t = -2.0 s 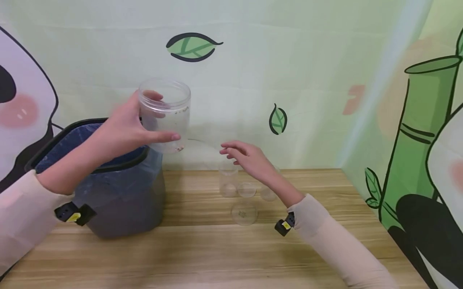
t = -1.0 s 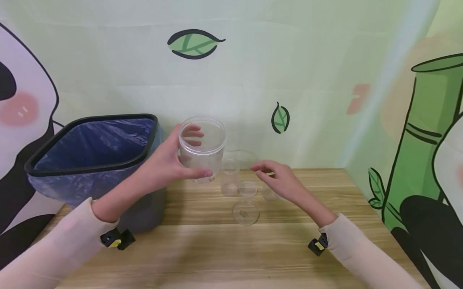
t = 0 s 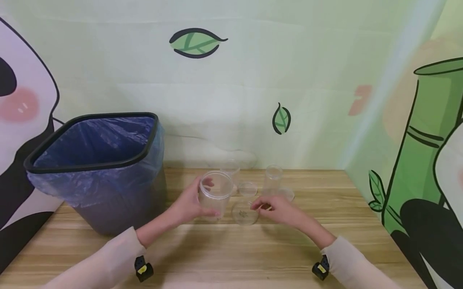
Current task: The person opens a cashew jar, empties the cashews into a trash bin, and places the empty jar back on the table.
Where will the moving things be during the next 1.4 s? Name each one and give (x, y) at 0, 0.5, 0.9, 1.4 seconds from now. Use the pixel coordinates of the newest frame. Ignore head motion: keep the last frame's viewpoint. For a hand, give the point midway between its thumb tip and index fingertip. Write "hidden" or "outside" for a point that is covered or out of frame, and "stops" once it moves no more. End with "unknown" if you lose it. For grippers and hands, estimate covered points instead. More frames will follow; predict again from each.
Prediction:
right hand: (251, 203) (246, 215) stops

